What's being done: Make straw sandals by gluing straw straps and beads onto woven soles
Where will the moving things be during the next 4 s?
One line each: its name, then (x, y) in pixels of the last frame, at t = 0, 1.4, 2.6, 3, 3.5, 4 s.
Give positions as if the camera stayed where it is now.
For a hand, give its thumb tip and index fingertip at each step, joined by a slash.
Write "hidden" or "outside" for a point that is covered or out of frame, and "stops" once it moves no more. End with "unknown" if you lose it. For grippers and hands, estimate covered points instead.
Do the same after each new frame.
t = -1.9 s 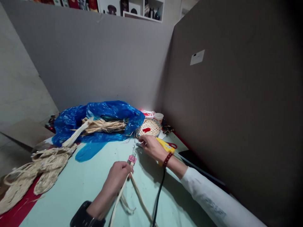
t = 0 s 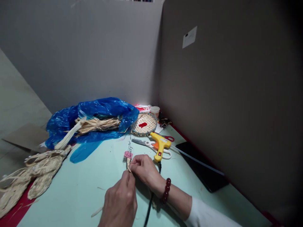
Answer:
straw strands in a pink binder clip: (129, 166) (128, 169) (126, 177) (127, 177) (130, 174) (127, 177)
left hand: (129, 184)/(135, 178) (131, 165)/(130, 172) (131, 167)/(129, 177) (128, 171)/(122, 183) (134, 196)/(139, 187) (127, 165)/(126, 175)
right hand: (125, 164)/(128, 169) (135, 169)/(133, 173) (129, 170)/(130, 179) (129, 170)/(130, 180) (132, 173)/(128, 183) (131, 172)/(125, 181)

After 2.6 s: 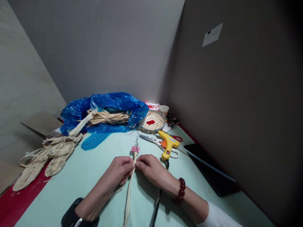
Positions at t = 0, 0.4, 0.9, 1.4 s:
left hand: (138, 160)/(136, 169) (135, 164)/(129, 174) (139, 188)/(144, 181) (135, 158)/(133, 168)

